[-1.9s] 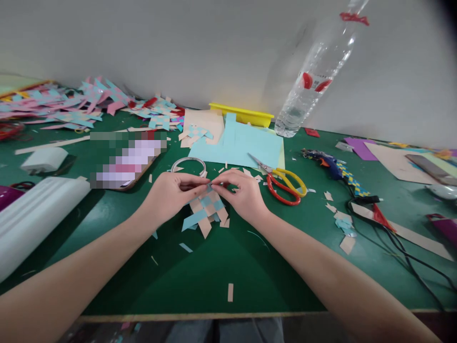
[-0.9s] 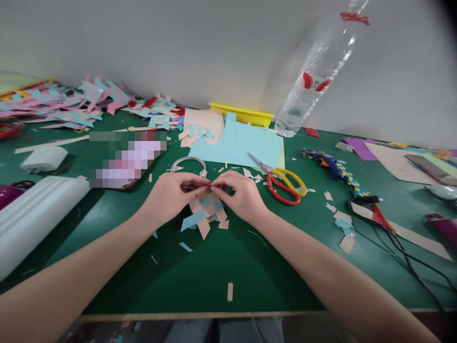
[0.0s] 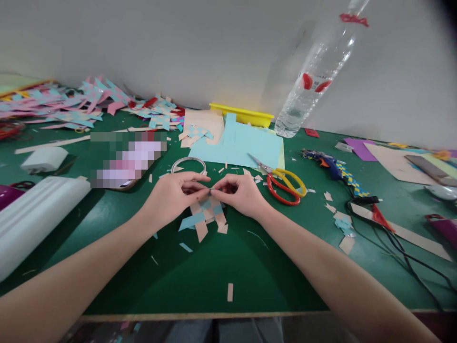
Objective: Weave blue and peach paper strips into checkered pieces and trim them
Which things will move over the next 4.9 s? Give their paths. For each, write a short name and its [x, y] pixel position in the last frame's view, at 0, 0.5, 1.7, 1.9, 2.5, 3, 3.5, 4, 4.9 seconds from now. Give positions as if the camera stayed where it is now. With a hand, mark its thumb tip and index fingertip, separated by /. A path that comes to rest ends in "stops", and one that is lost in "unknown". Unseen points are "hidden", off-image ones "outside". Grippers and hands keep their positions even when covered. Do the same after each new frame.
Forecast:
woven blue and peach checkered piece: [205, 210] [207, 209] [207, 206] [208, 200] [221, 199] [221, 199] [221, 201] [220, 203] [216, 203]
left hand: [210, 191]/[210, 181] [211, 191]/[211, 188] [210, 188]/[211, 185] [205, 182]/[207, 180] [195, 171]/[198, 172] [192, 170]/[195, 171] [222, 217]/[234, 190] [223, 215]/[230, 193] [225, 230]/[236, 197]
right hand: [212, 193]/[213, 193] [214, 191]/[214, 193] [214, 187]/[213, 189] [219, 183]/[218, 186] [233, 171]/[233, 180] [242, 167]/[240, 173] [237, 170]/[235, 173] stops

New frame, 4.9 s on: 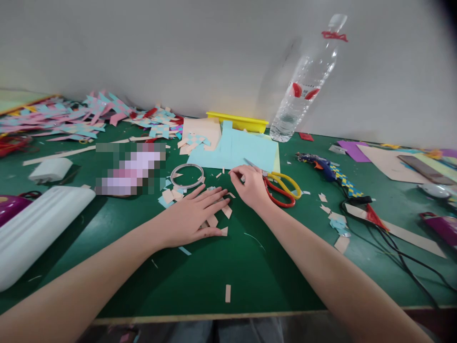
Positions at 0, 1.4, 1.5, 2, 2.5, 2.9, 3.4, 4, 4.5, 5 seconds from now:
woven blue and peach checkered piece: [214, 207] [212, 205] [211, 205] [211, 205] [211, 204] [208, 207] [207, 211] [208, 198] stops
left hand: [222, 233]/[233, 200] [217, 210]/[218, 186] [215, 210]/[214, 186] [216, 219]/[212, 191] [216, 218]/[214, 187] [202, 183]/[205, 186] [202, 181]/[205, 192] [202, 182]/[200, 180] [199, 179]/[201, 176] [204, 188]/[207, 180]
right hand: [234, 174]/[231, 178] [233, 175]/[231, 179] [233, 174]/[231, 179] [233, 174]/[231, 179] [233, 175]/[230, 178] [233, 174]/[230, 178] [233, 174]/[230, 179] [228, 174]/[227, 188] [219, 185]/[222, 193] [217, 188]/[219, 196]

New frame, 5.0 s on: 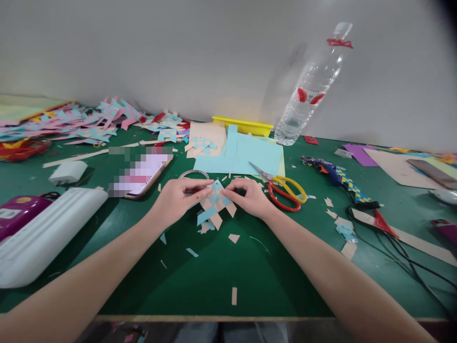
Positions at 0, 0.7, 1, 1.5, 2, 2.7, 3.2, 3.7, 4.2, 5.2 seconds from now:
woven blue and peach checkered piece: [216, 201] [217, 199] [214, 192] [189, 143] [203, 143] stops
silver metal ring: [194, 179] [194, 179] [194, 179] [194, 179] [194, 179] [196, 181] [189, 175] [185, 167] [191, 175] [192, 174]
wide light blue paper strip: [226, 166] [226, 166] [226, 166] [226, 166] [226, 166] [226, 166] [226, 166] [227, 165] [220, 192] [213, 191]
left hand: [212, 191]/[214, 183] [212, 190]/[212, 180] [207, 184]/[207, 176] [185, 142]/[184, 134] [201, 130]/[201, 129] [207, 187]/[196, 192] [200, 183]/[195, 188] [195, 176]/[194, 181] [203, 181]/[199, 182] [180, 172]/[187, 170]
right hand: [224, 191]/[226, 199] [225, 190]/[227, 198] [233, 180]/[229, 187] [235, 178]/[230, 181] [234, 179]/[230, 185] [233, 180]/[230, 187] [231, 184]/[229, 188] [238, 180]/[242, 179] [231, 188]/[231, 184] [229, 190]/[226, 182]

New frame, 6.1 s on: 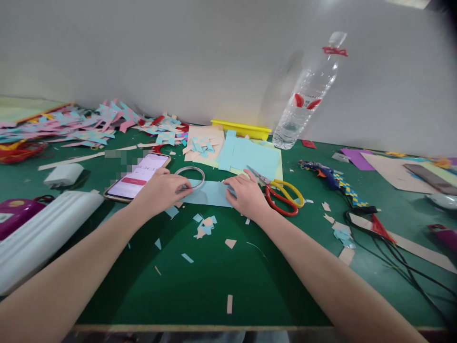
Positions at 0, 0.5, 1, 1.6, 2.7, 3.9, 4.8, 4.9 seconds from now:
long light blue paper strip: [227, 150] [227, 150] [227, 150] [227, 150] [227, 150] [194, 174] [168, 171] [170, 171]
left hand: [194, 188]/[188, 192] [190, 180]/[185, 190] [180, 170]/[168, 186] [190, 180]/[184, 177] [192, 177]/[186, 181] unknown
right hand: [229, 189]/[224, 186] [229, 189]/[224, 186] [229, 189]/[224, 186] [229, 188]/[224, 185] [226, 167]/[225, 159] [223, 189]/[223, 190] [218, 208]/[223, 182] [221, 204]/[218, 191]

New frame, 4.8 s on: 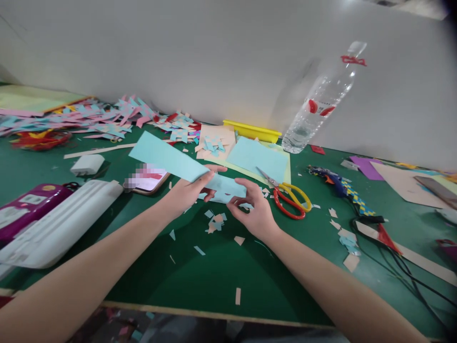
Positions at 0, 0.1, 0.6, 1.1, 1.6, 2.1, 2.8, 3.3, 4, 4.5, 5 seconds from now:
long light blue paper strip: [189, 168] [191, 168] [211, 174] [205, 171] [224, 195] [225, 199] [224, 201] [225, 200] [223, 198] [216, 163] [215, 166]
left hand: [217, 170]/[225, 170] [218, 172]/[226, 171] [215, 173]/[221, 169] [190, 156]/[192, 154] [195, 165]/[194, 151] [231, 218]/[236, 207] [228, 219]/[239, 218] [226, 217]/[239, 218] [225, 209]/[241, 203] [214, 171]/[208, 158] [210, 168]/[211, 168]
right hand: [231, 206]/[236, 182] [234, 203]/[232, 190] [234, 201]/[229, 192] [245, 197]/[235, 190] [255, 186]/[249, 201] [270, 182]/[263, 184] [285, 195]/[292, 194] [284, 196]/[289, 190] [281, 188]/[283, 180] [227, 199]/[233, 183] [237, 189]/[230, 181]

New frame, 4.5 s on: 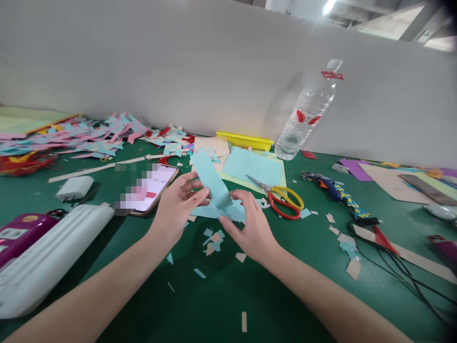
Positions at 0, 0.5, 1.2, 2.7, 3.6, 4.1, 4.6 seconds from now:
long light blue paper strip: [212, 180] [211, 183] [216, 208] [207, 197] [196, 188] [205, 187] [242, 173]
left hand: [210, 188]/[203, 174] [206, 184]/[207, 184] [220, 196]/[231, 202] [225, 212]/[226, 194] [228, 210]/[225, 197] [231, 214]/[225, 187] [232, 219]/[226, 185]
right hand: [225, 215]/[230, 198] [234, 203]/[227, 195] [220, 219]/[219, 222] [238, 217]/[227, 212] [232, 220]/[234, 219] [228, 222]/[225, 224] [230, 220]/[232, 225]

